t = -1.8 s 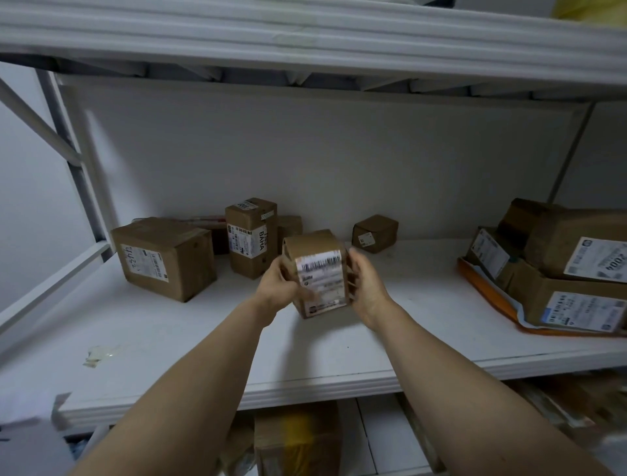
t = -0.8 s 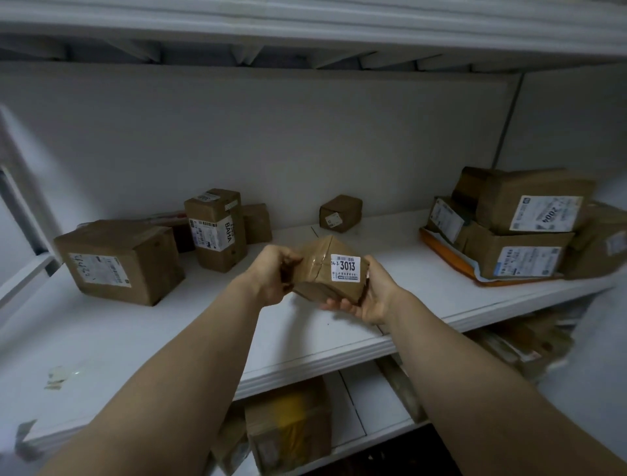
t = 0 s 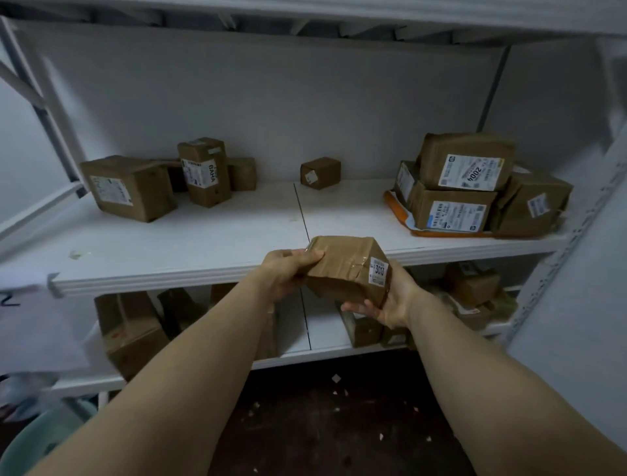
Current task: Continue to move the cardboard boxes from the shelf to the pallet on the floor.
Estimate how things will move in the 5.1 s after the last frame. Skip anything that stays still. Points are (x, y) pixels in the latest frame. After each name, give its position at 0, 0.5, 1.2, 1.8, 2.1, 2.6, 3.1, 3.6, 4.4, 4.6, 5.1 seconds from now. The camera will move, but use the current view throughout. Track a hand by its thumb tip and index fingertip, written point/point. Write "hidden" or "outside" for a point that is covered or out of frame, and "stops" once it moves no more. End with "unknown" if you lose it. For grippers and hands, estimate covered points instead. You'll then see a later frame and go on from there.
small cardboard box with 3013 sticker: (347, 270) (274, 345) (242, 320) (294, 311) (330, 325) (331, 325) (334, 319) (334, 321) (326, 327) stops
left hand: (324, 255)/(318, 259) (252, 320)/(259, 344) (215, 324)/(210, 326) (250, 313)/(247, 315) (293, 322)/(297, 327) (329, 321)/(333, 324) (325, 318)/(330, 318) (323, 320)/(328, 326) (320, 336)/(324, 336) (322, 324)/(319, 329) (343, 263)/(345, 266)
right hand: (376, 256)/(348, 277) (280, 337)/(278, 344) (232, 315)/(243, 311) (292, 303)/(296, 311) (322, 322)/(348, 323) (327, 330)/(347, 322) (332, 326)/(341, 311) (330, 333)/(337, 318) (341, 330)/(335, 326) (340, 325)/(337, 323) (349, 267)/(345, 268)

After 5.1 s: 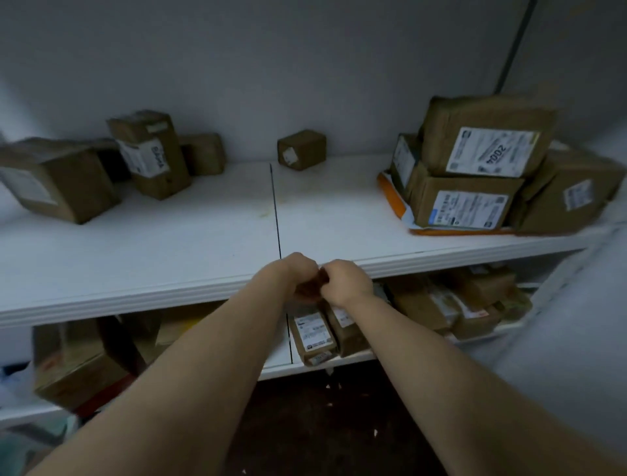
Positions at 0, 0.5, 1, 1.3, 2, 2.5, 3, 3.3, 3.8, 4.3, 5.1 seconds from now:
small cardboard box with tilted end sticker: (302, 149) (302, 149) (301, 150) (302, 150) (300, 155) (291, 180) (279, 185) (275, 195) (277, 209) (280, 201) (292, 209)
left hand: (318, 280)/(320, 284) (282, 180)/(281, 182) (293, 167)/(283, 155) (302, 157)/(274, 137) (305, 156)/(276, 143) (293, 175)/(262, 161) (265, 172)/(267, 184) (260, 175)/(270, 211) (268, 198)/(268, 211) (286, 194)/(253, 190) (271, 200)/(265, 190)
right hand: (325, 285)/(322, 284) (300, 189)/(301, 181) (301, 163)/(307, 156) (309, 153)/(319, 147) (315, 155)/(325, 147) (309, 171)/(313, 167) (278, 168)/(286, 185) (273, 176)/(273, 192) (283, 191)/(282, 205) (273, 189)/(281, 190) (277, 174)/(277, 193)

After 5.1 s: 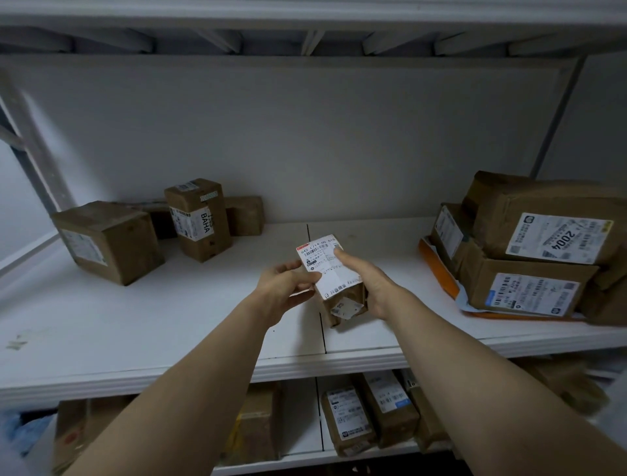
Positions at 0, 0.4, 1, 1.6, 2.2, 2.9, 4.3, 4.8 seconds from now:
small cardboard box with tilted end sticker: (333, 279) (322, 281) (332, 289) (315, 291) (406, 240) outside outside (611, 178)
left hand: (320, 280)/(312, 266) (323, 263)/(303, 275) (312, 274)/(294, 269) (303, 281)/(307, 279) (402, 229)/(401, 242) (620, 187)/(614, 160) (609, 151)/(593, 158) (589, 154)/(584, 162)
right hand: (328, 253)/(324, 269) (333, 263)/(325, 264) (355, 277)/(340, 286) (333, 283)/(328, 267) (439, 237)/(431, 250) outside outside outside/(626, 166)

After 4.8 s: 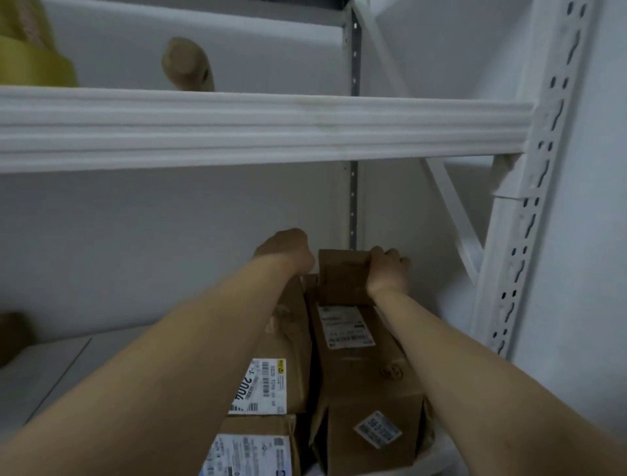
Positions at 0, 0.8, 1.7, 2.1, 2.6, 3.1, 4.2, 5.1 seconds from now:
small cardboard box with tilted end sticker: (348, 277) (344, 258) stops
left hand: (296, 260)/(299, 267) (168, 280)/(180, 255) outside outside outside outside outside outside
right hand: (380, 274)/(374, 257) (222, 261)/(224, 256) outside outside outside outside outside outside

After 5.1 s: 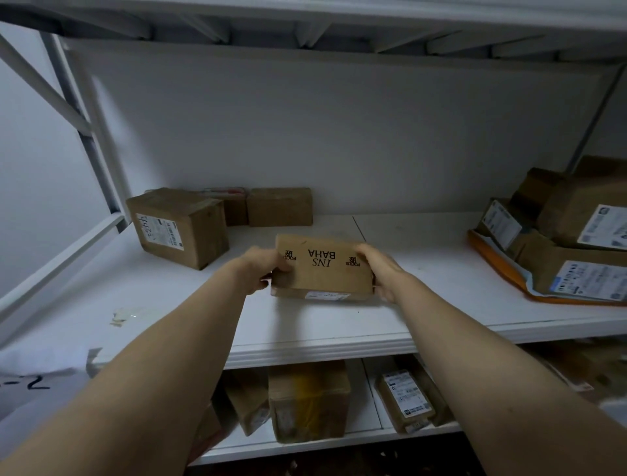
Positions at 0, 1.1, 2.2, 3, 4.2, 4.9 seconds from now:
oblong cardboard box marked BAHA: (322, 268) (364, 250) (389, 249) (495, 255) (552, 446) (388, 435)
left hand: (290, 271)/(288, 265) (348, 252)/(336, 230) (345, 220)/(359, 226) (485, 223)/(434, 232) (525, 440)/(530, 430) (416, 428)/(388, 432)
right hand: (347, 246)/(348, 260) (371, 260)/(370, 258) (399, 287)/(421, 232) (509, 298)/(545, 265) (582, 474)/(583, 474) (430, 448)/(431, 458)

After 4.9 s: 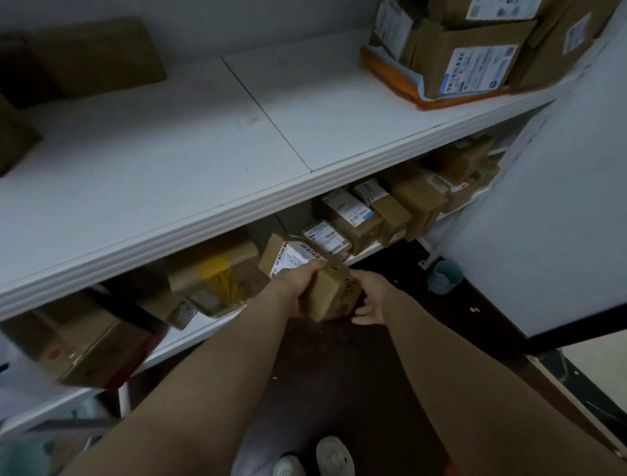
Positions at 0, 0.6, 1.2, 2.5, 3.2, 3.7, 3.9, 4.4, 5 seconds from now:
oblong cardboard box marked BAHA: (309, 277) (310, 274) (292, 251) (289, 259) stops
larger cardboard box marked 4432: (15, 135) (15, 135) (15, 135) (15, 135) (34, 145) (56, 141) (102, 134) (205, 128) (215, 120)
left hand: (331, 261)/(310, 274) (330, 290)/(313, 284) (294, 275)/(292, 270) (104, 121)/(109, 122) outside outside outside (23, 33)/(44, 71) (7, 35)/(37, 57)
right hand: (346, 272)/(349, 280) (319, 299)/(328, 277) (307, 272)/(313, 261) (141, 129)/(133, 118) outside outside outside/(20, 35) (146, 91)/(173, 43) (160, 62)/(178, 75)

